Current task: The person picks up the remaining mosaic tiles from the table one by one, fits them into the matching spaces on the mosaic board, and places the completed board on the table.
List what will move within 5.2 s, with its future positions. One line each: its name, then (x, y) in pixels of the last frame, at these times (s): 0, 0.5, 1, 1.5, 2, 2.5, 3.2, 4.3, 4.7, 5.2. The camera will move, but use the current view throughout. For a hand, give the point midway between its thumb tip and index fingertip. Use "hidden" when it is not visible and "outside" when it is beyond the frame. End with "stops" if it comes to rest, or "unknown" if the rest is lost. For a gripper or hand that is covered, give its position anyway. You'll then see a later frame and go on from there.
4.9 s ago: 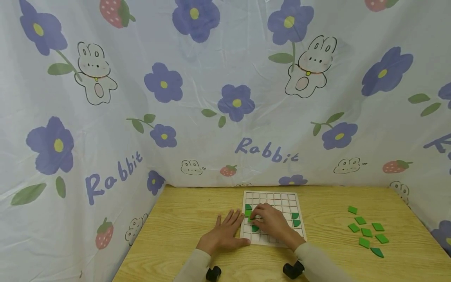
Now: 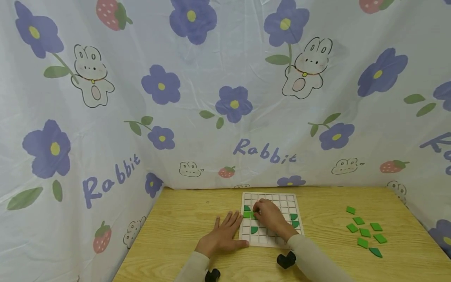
light green square tile: (351, 210) (351, 210) (351, 210) (351, 210) (351, 210) (351, 210) (351, 210) (350, 210) (343, 207) (328, 203)
right hand: (247, 213) (247, 213) (256, 209) (281, 206) (313, 202) (339, 204) (347, 209) (341, 209) (332, 207) (318, 204)

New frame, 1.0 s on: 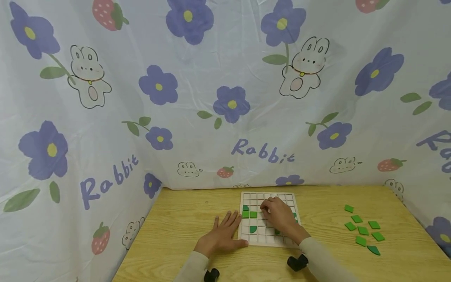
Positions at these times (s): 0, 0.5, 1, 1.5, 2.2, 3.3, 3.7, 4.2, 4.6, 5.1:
light green square tile: (349, 208) (349, 208) (349, 208) (349, 208) (349, 208) (348, 208) (341, 205) (327, 202) (311, 200) (294, 198)
right hand: (255, 209) (280, 206) (311, 201) (337, 203) (345, 208) (339, 207) (330, 206) (316, 203) (303, 201) (285, 200)

